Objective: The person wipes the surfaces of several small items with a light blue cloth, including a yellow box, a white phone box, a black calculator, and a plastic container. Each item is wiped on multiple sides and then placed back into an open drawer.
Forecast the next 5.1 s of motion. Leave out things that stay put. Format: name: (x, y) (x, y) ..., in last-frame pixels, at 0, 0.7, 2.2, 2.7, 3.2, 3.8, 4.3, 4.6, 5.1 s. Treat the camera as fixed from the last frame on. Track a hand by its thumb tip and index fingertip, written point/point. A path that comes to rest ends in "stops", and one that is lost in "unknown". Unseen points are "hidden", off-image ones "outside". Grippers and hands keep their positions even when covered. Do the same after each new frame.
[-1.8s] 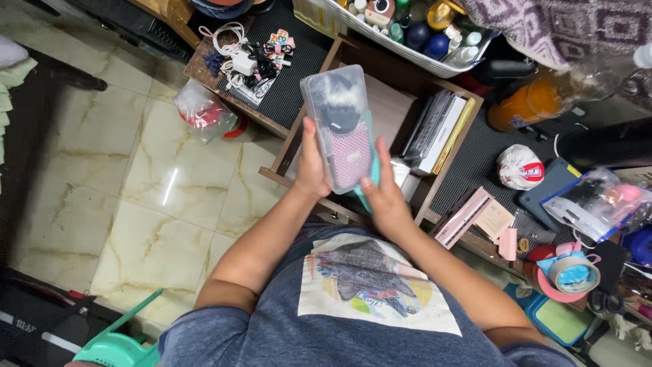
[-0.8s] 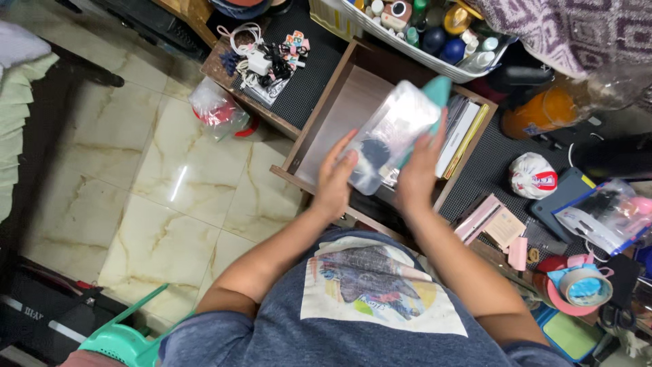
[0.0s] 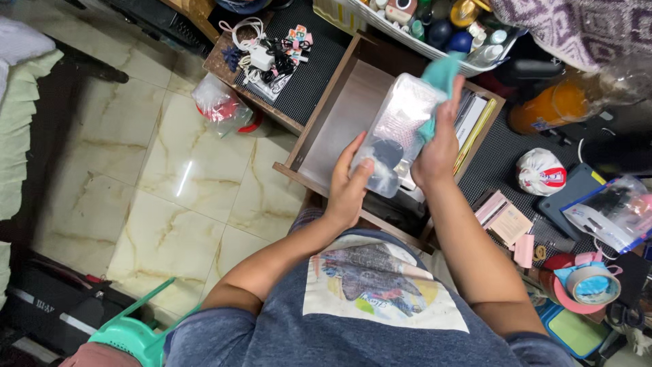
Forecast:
light blue cloth: (439, 84) (417, 135) (416, 109) (418, 59) (391, 183) (412, 168) (403, 172) (427, 173) (416, 118)
clear plastic case with pink and black contents: (399, 135) (375, 117) (385, 133) (386, 130) (422, 107) (428, 110) (424, 114) stops
clear holographic box with cream end: (410, 183) (410, 183) (410, 183) (410, 183) (410, 183) (410, 183) (396, 161) (402, 156) (386, 141)
left hand: (369, 164)/(365, 138) (376, 134)/(394, 141) (379, 139)/(384, 129) (378, 138)/(387, 131) (422, 114)/(394, 94) (423, 123)/(402, 94) (399, 122)/(396, 106) (377, 118)/(376, 118) (369, 113)/(398, 123)
right hand: (442, 115)/(454, 86) (369, 180)/(411, 139) (394, 144)/(410, 109) (410, 113)/(426, 80) (408, 175)/(400, 171) (407, 187)/(434, 159) (405, 183)/(426, 172) (422, 173)/(432, 163) (408, 161)/(425, 130)

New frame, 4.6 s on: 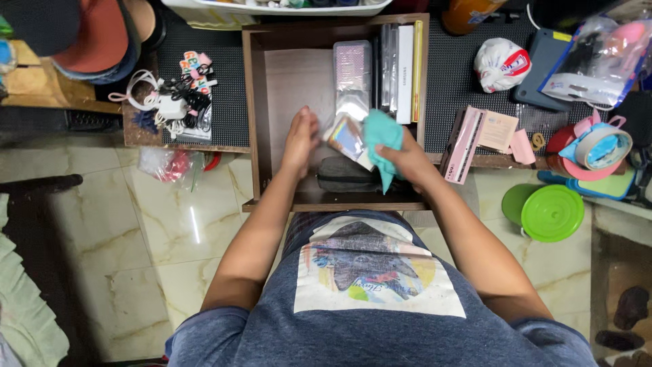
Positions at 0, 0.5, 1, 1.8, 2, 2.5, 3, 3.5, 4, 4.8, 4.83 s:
light blue cloth: (382, 141) (333, 117) (283, 161) (275, 161) (308, 185) (248, 165) (278, 164) (386, 125) (315, 169) (336, 160) (328, 152)
clear holographic box with cream end: (349, 140) (320, 154) (289, 118) (264, 126) (246, 166) (290, 200) (305, 205) (308, 210) (311, 252) stops
left hand: (307, 114)/(308, 109) (290, 130)/(324, 120) (277, 138)/(302, 117) (256, 138)/(283, 111) (216, 159)/(257, 116) (265, 168)/(274, 143) (290, 166)/(283, 143) (310, 183)/(291, 150) (329, 214)/(317, 191) (332, 213)/(325, 194) (331, 211)/(325, 191)
right hand: (377, 145)/(383, 127) (350, 161)/(348, 122) (293, 204)/(287, 149) (309, 192)/(293, 153) (335, 179)/(311, 177) (294, 188)/(268, 129) (324, 194)/(304, 128) (405, 142)/(389, 105) (336, 171)/(329, 160) (346, 164)/(348, 158) (345, 158)/(345, 154)

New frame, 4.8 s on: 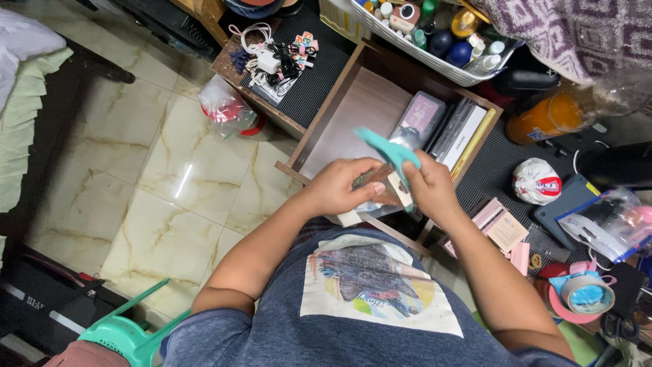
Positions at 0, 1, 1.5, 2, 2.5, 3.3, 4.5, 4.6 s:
light blue cloth: (391, 154) (388, 163) (411, 131) (409, 189) (406, 186) (474, 216) (507, 216) (492, 211)
clear holographic box with cream end: (375, 192) (364, 159) (387, 181) (409, 143) (424, 137) (429, 127) (424, 123) (424, 123)
beige square makeup palette: (507, 231) (507, 231) (507, 231) (507, 231) (507, 231) (507, 231) (450, 217) (435, 204)
left hand: (381, 190)/(382, 174) (350, 133)/(360, 118) (375, 137)/(390, 134) (412, 107)/(409, 106) (448, 112)/(431, 97) (428, 146)/(437, 104) (495, 194)/(497, 203) (478, 180)/(489, 199)
right hand: (404, 166)/(401, 165) (399, 165)/(389, 161) (418, 154)/(389, 168) (417, 177)/(404, 170) (411, 195)/(418, 190) (471, 229)/(484, 228) (479, 236)/(533, 212) (473, 233)/(515, 203)

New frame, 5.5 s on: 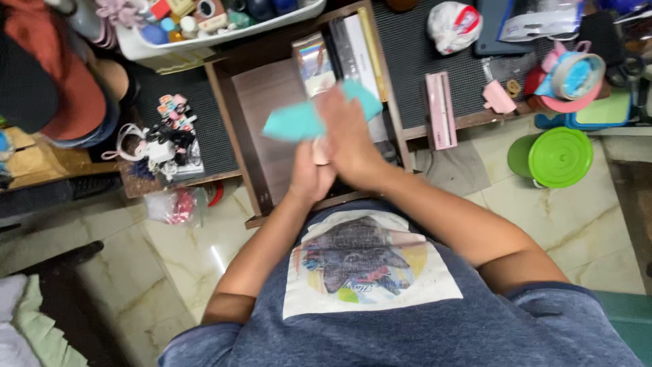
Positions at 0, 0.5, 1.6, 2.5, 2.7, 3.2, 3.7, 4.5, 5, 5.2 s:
light blue cloth: (306, 118) (265, 102) (318, 144) (317, 160) (336, 173) (327, 155) (328, 154) (322, 140) stops
clear holographic box with cream end: (315, 63) (315, 63) (315, 63) (315, 63) (315, 63) (315, 63) (313, 73) (316, 73) stops
beige square makeup palette: (321, 150) (284, 150) (286, 134) (281, 150) (296, 135) (315, 116) (322, 105) (322, 105) hidden hidden
left hand: (307, 131)/(321, 111) (265, 149)/(284, 119) (268, 143)/(276, 128) (253, 148)/(294, 127) (271, 119)/(300, 121) (309, 120)/(298, 114) (319, 92)/(289, 78) (329, 94)/(288, 62) (302, 85)/(290, 75) (300, 84)/(291, 72)
right hand: (315, 152)/(316, 108) (291, 131)/(289, 95) (314, 156)/(312, 123) (313, 132)/(307, 115) (335, 149)/(337, 141) (336, 134)/(332, 132) (337, 139)/(326, 141) (331, 127)/(329, 115) (331, 123)/(336, 111) (335, 123)/(340, 110)

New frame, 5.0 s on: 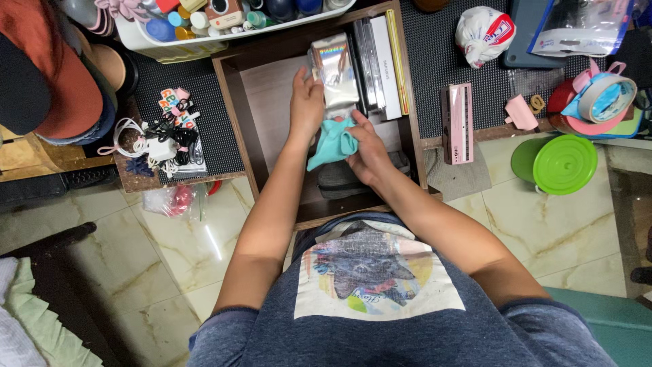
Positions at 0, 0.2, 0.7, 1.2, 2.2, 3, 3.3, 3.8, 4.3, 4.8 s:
light blue cloth: (333, 143) (336, 143) (338, 137) (336, 134) (462, 159) (435, 135) (303, 231) (250, 235) (263, 210) (261, 198)
bunch of long pink boxes: (458, 123) (458, 123) (458, 123) (458, 123) (467, 116) (378, 131) (284, 145) (309, 217) (278, 189) (294, 184)
left hand: (319, 83)/(306, 69) (317, 81)/(307, 65) (315, 85)/(309, 70) (320, 77)/(311, 65) (402, 144)/(398, 118) (354, 146)/(365, 115) (275, 187)/(284, 157) (262, 213)/(269, 183) (255, 220)/(261, 185) (271, 212)/(277, 186)
right hand: (349, 128)/(353, 112) (354, 129)/(359, 112) (354, 123)/(357, 105) (352, 122)/(359, 99) (454, 146)/(490, 116) (414, 146)/(459, 86) (289, 238)/(261, 193) (235, 235)/(195, 222) (254, 211)/(239, 167) (260, 205)/(260, 138)

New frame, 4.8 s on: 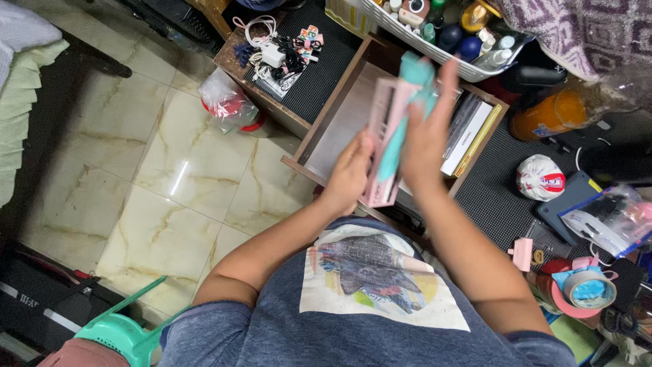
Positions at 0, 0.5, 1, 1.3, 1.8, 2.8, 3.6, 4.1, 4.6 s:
light blue cloth: (406, 107) (389, 160) (414, 126) (384, 171) (386, 177) (365, 187) (384, 142) (427, 136) (396, 135)
bunch of long pink boxes: (388, 141) (390, 134) (397, 145) (394, 125) (393, 115) (368, 125) (374, 157) (361, 103) (376, 112)
left hand: (366, 138)/(378, 130) (365, 136)/(375, 124) (382, 142)/(391, 118) (369, 135)/(384, 115) (384, 143)/(367, 101) (349, 118)/(372, 116) (364, 137)/(384, 134) (336, 87)/(370, 90) (358, 102)/(395, 113)
right hand: (414, 105)/(452, 68) (396, 134)/(433, 97) (412, 127)/(453, 84) (387, 148)/(424, 110) (395, 147)/(424, 110) (362, 170)/(384, 128) (392, 116)/(411, 81) (467, 143)/(457, 122) (381, 155)/(396, 136)

